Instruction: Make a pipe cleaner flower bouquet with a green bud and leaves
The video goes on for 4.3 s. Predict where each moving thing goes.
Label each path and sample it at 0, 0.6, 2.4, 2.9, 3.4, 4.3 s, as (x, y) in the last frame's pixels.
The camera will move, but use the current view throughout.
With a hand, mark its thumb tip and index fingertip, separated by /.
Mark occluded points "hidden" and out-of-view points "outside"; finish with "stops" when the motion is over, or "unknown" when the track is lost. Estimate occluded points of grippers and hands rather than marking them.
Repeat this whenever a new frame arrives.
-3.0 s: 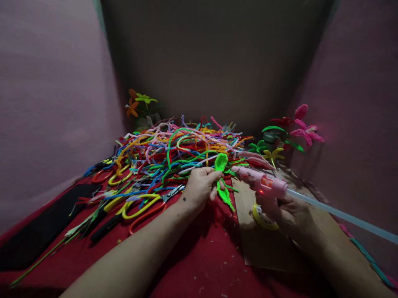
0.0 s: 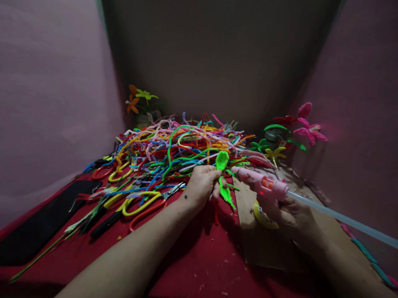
pink hot glue gun: (265, 185) (273, 179) hidden (272, 183) (270, 184) (267, 187)
green pipe cleaner petal: (222, 161) (223, 161) (228, 166) stops
right hand: (258, 200)/(250, 192) (264, 194)/(255, 181) unknown

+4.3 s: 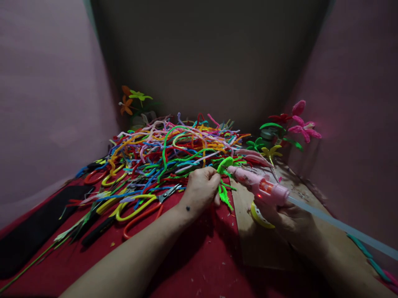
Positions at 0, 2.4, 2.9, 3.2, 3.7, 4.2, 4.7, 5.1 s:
pink hot glue gun: (264, 186) (265, 185) (259, 188) (260, 186) (307, 195) (298, 198) (315, 211) (315, 211)
green pipe cleaner petal: (225, 165) (225, 165) (224, 165) (222, 164) (224, 159) (218, 154) stops
green pipe cleaner petal: (224, 196) (224, 196) (224, 196) (224, 196) (224, 196) (224, 196) (217, 192) (245, 168)
left hand: (218, 178)/(218, 189) (220, 180)/(220, 188) (220, 179)/(220, 187) (220, 177)/(220, 185) (224, 170)/(224, 182) (221, 167)/(219, 178) (221, 165)/(218, 171) (220, 167)/(218, 169)
right hand: (255, 203)/(256, 208) (253, 196)/(239, 174) (252, 206)/(241, 189) (253, 200)/(243, 180) (320, 210)/(307, 193) (304, 198)/(296, 195) (224, 194)/(220, 189) (241, 177)/(239, 177)

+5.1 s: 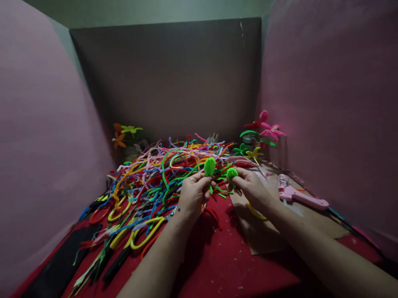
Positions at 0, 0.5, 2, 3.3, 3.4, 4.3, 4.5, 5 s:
green pipe cleaner petal: (210, 167) (215, 169) (227, 173) (223, 172) (223, 170) (228, 171) (230, 170) (222, 179)
green pipe cleaner petal: (231, 174) (235, 176) (241, 169) (237, 170) (237, 169) (236, 171) (237, 168) (227, 177)
left hand: (213, 177)/(212, 180) (219, 179)/(217, 186) (226, 185)/(229, 191) (223, 184)/(225, 185) (223, 184)/(224, 183) (224, 190)/(228, 185) (227, 189)/(229, 188) (219, 177)/(216, 170)
right hand: (232, 181)/(230, 182) (236, 173)/(233, 174) (238, 173)/(233, 162) (232, 176)/(228, 172) (231, 178)/(226, 174) (229, 180)/(224, 185) (230, 179)/(224, 182) (227, 189)/(229, 197)

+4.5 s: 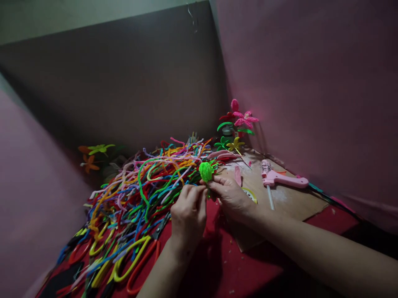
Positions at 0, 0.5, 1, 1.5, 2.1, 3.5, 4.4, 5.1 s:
green pipe cleaner petal: (205, 172) (198, 185) (196, 192) (198, 188) (197, 189) (202, 178) (206, 181) (207, 181)
green pipe cleaner petal: (208, 171) (199, 184) (197, 190) (198, 186) (198, 187) (204, 177) (208, 182) (208, 183)
left hand: (205, 193)/(207, 191) (192, 184)/(190, 176) (191, 186)/(191, 183) (166, 175)/(168, 170) (190, 186)/(189, 187) (206, 190)/(207, 190) (196, 192)/(202, 196) (195, 191)/(201, 198)
right hand: (205, 183)/(202, 187) (204, 194)/(208, 201) (201, 198)/(208, 210) (204, 195)/(208, 202) (203, 196)/(207, 206) (205, 194)/(206, 193) (212, 180)/(216, 174) (214, 179)/(215, 177)

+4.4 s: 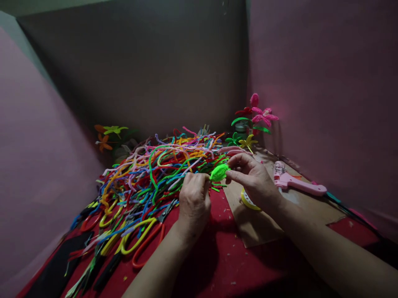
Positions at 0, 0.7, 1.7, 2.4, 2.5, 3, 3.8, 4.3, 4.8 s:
left hand: (207, 182)/(213, 187) (206, 182)/(211, 188) (210, 184)/(212, 188) (209, 184)/(212, 188) (210, 183)/(213, 188) (210, 179)/(211, 185) (215, 185)/(212, 189) (213, 184)/(213, 190) (211, 183)/(209, 192)
right hand: (226, 173)/(230, 166) (228, 172)/(229, 170) (227, 172)/(223, 168) (227, 171)/(227, 174) (227, 171)/(227, 174) (222, 169)/(223, 167) (225, 170)/(226, 169) stops

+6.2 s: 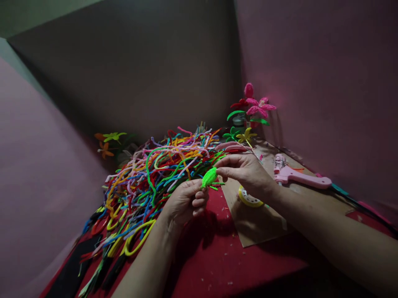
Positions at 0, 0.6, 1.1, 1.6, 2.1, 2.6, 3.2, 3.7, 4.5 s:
left hand: (206, 183)/(202, 191) (207, 178)/(206, 193) (211, 184)/(209, 193) (206, 182)/(206, 185) (202, 180)/(199, 179) (200, 186)/(200, 184) (196, 194)/(201, 191) (204, 178)/(200, 182) (209, 181)/(204, 183)
right hand: (216, 171)/(215, 170) (219, 170)/(219, 171) (219, 170)/(219, 172) (216, 170)/(218, 172) (217, 169)/(220, 174) (220, 172)/(220, 173) (223, 172)/(222, 175) (213, 169)/(215, 169) (220, 171)/(222, 169)

